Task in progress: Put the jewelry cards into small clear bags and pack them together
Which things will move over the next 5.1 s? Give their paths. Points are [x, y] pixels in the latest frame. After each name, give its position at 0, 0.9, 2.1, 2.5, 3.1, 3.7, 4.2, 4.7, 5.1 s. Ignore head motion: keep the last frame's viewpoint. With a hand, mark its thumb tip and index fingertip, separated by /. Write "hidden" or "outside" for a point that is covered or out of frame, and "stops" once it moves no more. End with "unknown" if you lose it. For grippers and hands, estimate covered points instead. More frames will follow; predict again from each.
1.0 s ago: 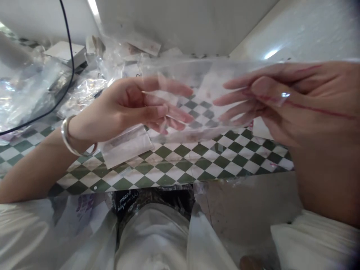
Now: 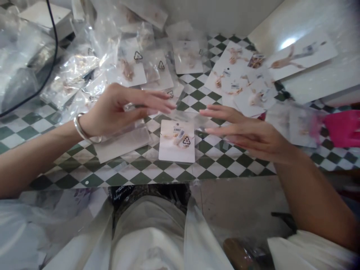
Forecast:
jewelry card in a clear bag: [177, 140] [178, 142] [177, 141] [178, 140] [179, 137] [178, 136] [186, 117] [127, 32] [127, 32]
left hand: [156, 112]/[170, 110] [149, 143]/[168, 147] [145, 151]/[163, 155] [144, 148]/[163, 153] [146, 152]/[162, 146] [166, 109]/[170, 108] [166, 76]/[161, 76] outside [130, 48]/[143, 29]
right hand: [226, 136]/[205, 130] [201, 147]/[199, 148] [198, 149]/[204, 156] [197, 151]/[203, 156] [195, 152]/[201, 157] [201, 121]/[204, 122] [220, 95]/[223, 95] outside [142, 142]/[125, 137]

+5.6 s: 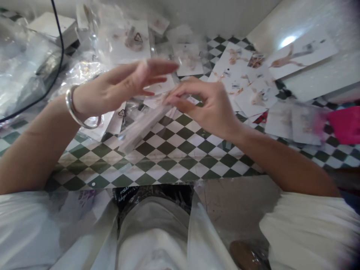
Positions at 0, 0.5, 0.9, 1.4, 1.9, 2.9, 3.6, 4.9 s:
stack of empty clear bags: [145, 126] [174, 103] [169, 115] [173, 118] stops
clear bag with recycling mark: hidden [188, 85] [195, 61] [209, 110] [216, 116] [196, 142] [179, 143] [173, 140]
left hand: [150, 69]/[185, 71] [161, 88]/[160, 86] [148, 96]/[178, 84] [144, 121]/[147, 117] [206, 132]/[235, 41] [175, 110]/[190, 92] [171, 108]/[164, 84] [164, 110]/[179, 92]
right hand: [165, 103]/[162, 106] [204, 48]/[200, 66] outside [261, 57]/[270, 60] unknown

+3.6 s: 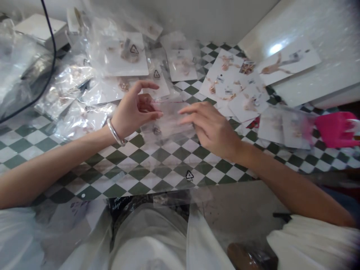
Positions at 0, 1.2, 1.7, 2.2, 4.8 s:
clear bag with recycling mark: [173, 150] [167, 147] [165, 142] [167, 146] [172, 156]
white card with gold necklace: [213, 86] [213, 86] [204, 79] hidden [176, 193]
left hand: [165, 114]/[158, 90] [157, 117]/[172, 99] [157, 115]/[171, 92] [159, 114]/[166, 103] [176, 124]/[183, 109]
right hand: [192, 121]/[180, 126] [222, 67]/[228, 71] unknown

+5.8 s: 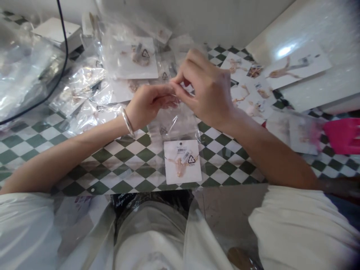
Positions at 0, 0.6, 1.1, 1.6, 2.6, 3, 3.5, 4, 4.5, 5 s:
white card with gold necklace: [182, 161] [182, 154] [181, 153] [181, 148] [181, 148] [181, 148] [183, 149] [184, 148] [187, 140] [186, 140]
left hand: [170, 98]/[183, 97] [165, 83]/[174, 81] [162, 98]/[165, 66] [165, 113]/[167, 81] [157, 161]/[172, 167] [156, 164]/[180, 171] [150, 157]/[170, 164] [163, 138]/[171, 124] [161, 119]/[165, 117] [165, 120]/[164, 119]
right hand: [175, 76]/[180, 82] [277, 79]/[292, 76] [203, 93]/[193, 97] [207, 98]/[205, 93] [212, 156]/[197, 157] [209, 155]/[196, 156] [220, 142]/[213, 132] [199, 123]/[190, 118] [209, 119]/[198, 117] [217, 121]/[200, 119]

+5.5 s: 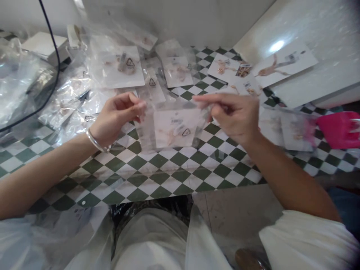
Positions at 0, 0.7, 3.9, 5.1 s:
stack of empty clear bags: [162, 113] [162, 113] [161, 131] [166, 139]
clear bag with recycling mark: [173, 127] [195, 72] stops
white card with gold necklace: [175, 128] [196, 73] stops
left hand: [149, 102]/[141, 106] [159, 141]/[167, 141] [140, 149]/[145, 131] [157, 114]/[155, 89]
right hand: [208, 98]/[192, 96] [249, 49]/[250, 56] [175, 139]/[172, 140] unknown

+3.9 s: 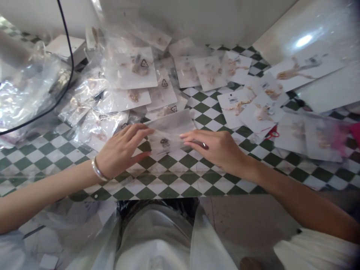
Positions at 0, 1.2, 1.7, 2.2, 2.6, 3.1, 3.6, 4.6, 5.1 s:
stack of empty clear bags: [172, 133] [175, 142] stops
clear bag with recycling mark: [172, 137] hidden [225, 76] [178, 136] [173, 143] [175, 153] [169, 165] [169, 154] [167, 153]
white card with gold earrings: [236, 67] [236, 67] [236, 67] [236, 67] [236, 67] [236, 67] [236, 67] [236, 67] [222, 70]
left hand: [150, 150]/[155, 132] [169, 116]/[168, 91] [168, 108]/[158, 108] [157, 96]/[154, 100] [163, 110]/[159, 113] [163, 115]/[159, 121] unknown

